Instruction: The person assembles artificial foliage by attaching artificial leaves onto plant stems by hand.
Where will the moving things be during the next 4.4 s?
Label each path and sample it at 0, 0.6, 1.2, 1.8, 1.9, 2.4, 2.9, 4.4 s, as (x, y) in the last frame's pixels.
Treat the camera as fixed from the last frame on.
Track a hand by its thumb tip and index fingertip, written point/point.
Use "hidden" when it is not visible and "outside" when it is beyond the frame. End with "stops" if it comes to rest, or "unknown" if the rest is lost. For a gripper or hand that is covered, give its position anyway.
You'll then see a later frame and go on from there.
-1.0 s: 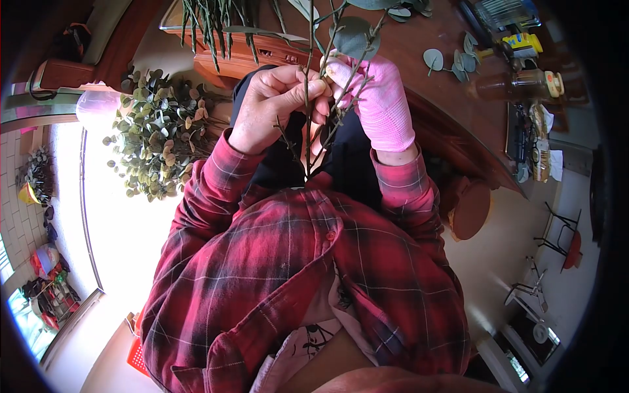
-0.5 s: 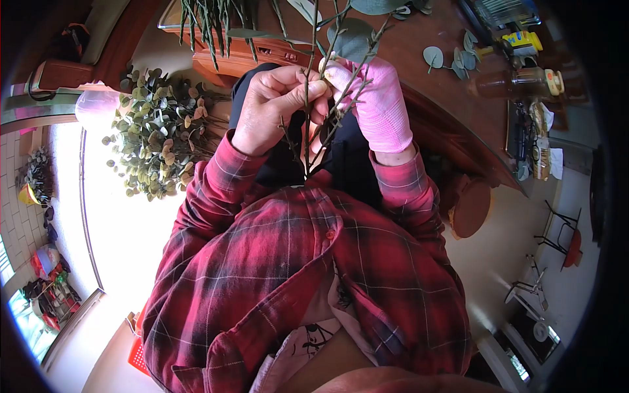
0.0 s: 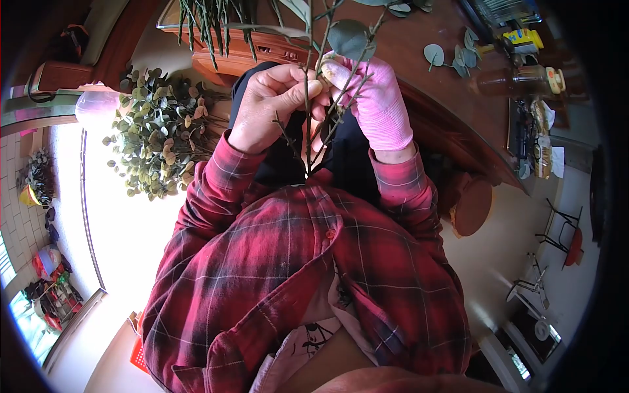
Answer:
artificial eucalyptus branch: (314, 67) (307, 66) (300, 64) (263, 60) (251, 60) (226, 47) (202, 35) outside
left hand: (312, 84)/(319, 89) (302, 80)/(317, 86) (295, 78)/(306, 86) (263, 82)/(275, 86) (255, 86)/(266, 88) (219, 106)/(208, 89) outside outside/(279, 2)
right hand: (329, 67)/(321, 67) (323, 65)/(314, 66) (314, 66)/(303, 68) (278, 104)/(283, 86) (277, 93)/(277, 85) (269, 87)/(273, 88) (260, 97)/(272, 97) outside

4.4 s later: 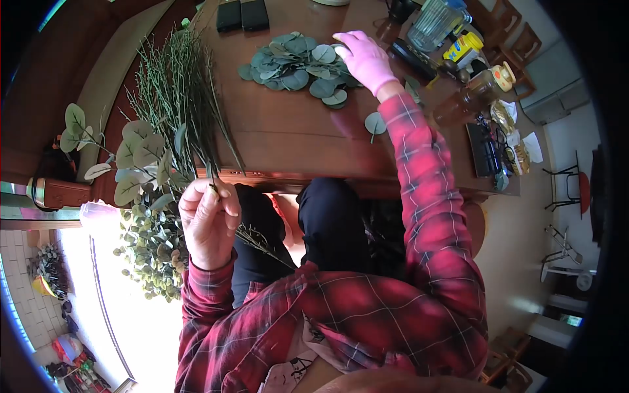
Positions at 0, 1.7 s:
artificial eucalyptus branch: (172, 187) (294, 244)
left hand: (210, 191)/(222, 193) (272, 219)/(284, 223)
right hand: (340, 49)/(339, 37) (397, 312)/(401, 312)

